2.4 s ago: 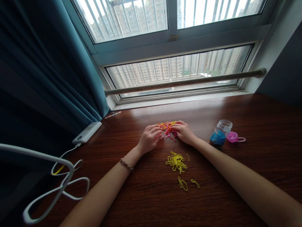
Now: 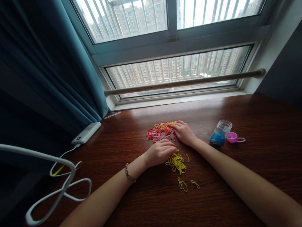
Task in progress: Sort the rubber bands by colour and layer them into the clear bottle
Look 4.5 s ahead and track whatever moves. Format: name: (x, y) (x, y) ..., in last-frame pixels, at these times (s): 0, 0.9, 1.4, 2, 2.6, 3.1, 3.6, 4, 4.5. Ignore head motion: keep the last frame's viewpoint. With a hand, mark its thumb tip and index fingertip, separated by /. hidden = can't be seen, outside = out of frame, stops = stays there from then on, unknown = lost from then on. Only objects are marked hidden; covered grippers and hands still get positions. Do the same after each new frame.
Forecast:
left hand: (172, 152)/(178, 152) (156, 131)/(158, 127) (150, 127)/(150, 126) (150, 127)/(149, 127) (153, 130)/(153, 131) (176, 157)/(179, 157) (176, 156)/(183, 155) (167, 139)/(168, 138) (151, 127)/(152, 125)
right hand: (175, 129)/(170, 127) (178, 126)/(174, 124) (178, 125)/(176, 125) (174, 130)/(173, 140) (172, 133)/(172, 133) (174, 130)/(174, 131) (177, 125)/(176, 126) (178, 124)/(175, 124) (174, 129)/(172, 136)

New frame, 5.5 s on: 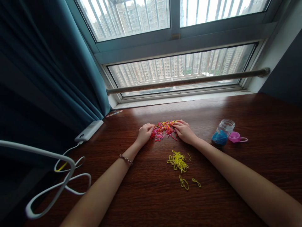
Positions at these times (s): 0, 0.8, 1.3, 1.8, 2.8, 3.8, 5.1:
yellow rubber band: hidden hidden (153, 126) (167, 134) hidden hidden hidden
yellow rubber band: hidden hidden hidden hidden (175, 121) (175, 132) hidden
left hand: (154, 127)/(156, 127) (156, 129)/(158, 130) (152, 127)/(153, 126) (165, 136)/(167, 135) (154, 127)/(156, 126) (156, 129)/(159, 126) (155, 129)/(155, 129)
right hand: (175, 128)/(171, 126) (178, 124)/(177, 123) (174, 128)/(171, 127) (177, 124)/(173, 124) (178, 123)/(176, 121) (177, 122)/(177, 132) (182, 121)/(179, 122)

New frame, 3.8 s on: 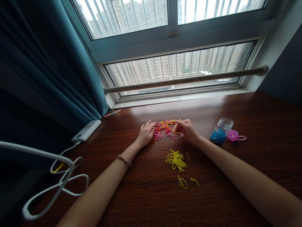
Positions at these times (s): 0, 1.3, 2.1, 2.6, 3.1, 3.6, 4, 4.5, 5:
yellow rubber band: hidden hidden hidden (153, 127) (153, 126) (171, 147) (171, 150) (171, 150) hidden
yellow rubber band: hidden hidden hidden (174, 123) (173, 147) hidden hidden hidden hidden
left hand: (155, 128)/(158, 125) (153, 129)/(153, 129) (153, 128)/(155, 125) (152, 128)/(155, 126) (153, 128)/(154, 127) (169, 147)/(171, 148) (160, 133)/(164, 132) (154, 129)/(157, 129) (156, 132)/(160, 131)
right hand: (176, 121)/(175, 131) (181, 120)/(178, 121) (173, 127)/(169, 125) (174, 125)/(175, 126) (171, 136)/(172, 143) (174, 124)/(175, 120) (178, 120)/(175, 122) (182, 117)/(178, 123) (176, 121)/(174, 133)

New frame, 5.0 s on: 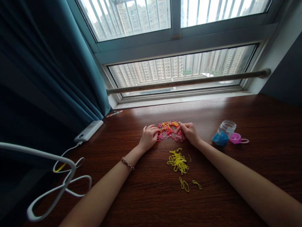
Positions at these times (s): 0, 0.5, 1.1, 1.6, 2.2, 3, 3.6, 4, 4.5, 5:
yellow rubber band: hidden hidden hidden hidden hidden hidden hidden (160, 129) (161, 131) (173, 141)
left hand: (158, 133)/(162, 132) (158, 130)/(159, 128) (154, 128)/(155, 127) (155, 129)/(157, 128) (173, 147)/(175, 148) (168, 138)/(171, 131) (168, 138)/(169, 131) (160, 132)/(162, 130) (159, 132)/(162, 132) (170, 145)/(174, 143)
right hand: (178, 123)/(176, 134) (167, 137)/(165, 131) (172, 128)/(172, 127) (168, 136)/(166, 130) (179, 122)/(178, 128) (173, 129)/(171, 135) (176, 126)/(172, 125) (179, 125)/(177, 124) stops

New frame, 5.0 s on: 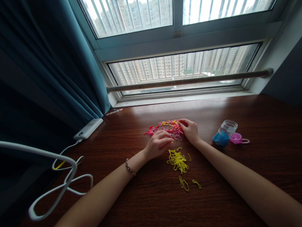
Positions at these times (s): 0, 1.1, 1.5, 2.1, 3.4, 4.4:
left hand: (171, 144)/(174, 142) (163, 129)/(166, 124) (160, 128)/(163, 128) (174, 147)/(178, 147) (162, 130)/(164, 130) (176, 149)/(178, 147)
right hand: (179, 123)/(178, 122) (174, 127)/(173, 120) (179, 122)/(175, 120) (184, 118)/(182, 125) (182, 125)/(180, 119) (182, 120)/(181, 122)

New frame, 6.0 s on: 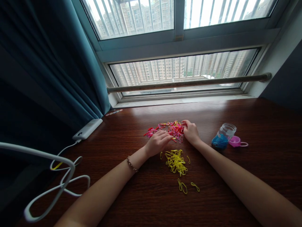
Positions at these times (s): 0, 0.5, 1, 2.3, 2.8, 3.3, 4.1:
yellow rubber band: (174, 138) (186, 155) stops
yellow rubber band: hidden hidden hidden hidden (180, 124) (170, 151) hidden
left hand: (171, 141)/(174, 140) (171, 145)/(177, 142) (162, 129)/(163, 123) (163, 132)/(166, 129) (160, 130)/(162, 129) (158, 129)/(161, 127) (171, 137)/(173, 132)
right hand: (186, 127)/(182, 122) (177, 126)/(175, 123) (180, 123)/(177, 123) (183, 126)/(179, 125) (180, 124)/(181, 124) (174, 146)/(171, 147) (177, 127)/(175, 132)

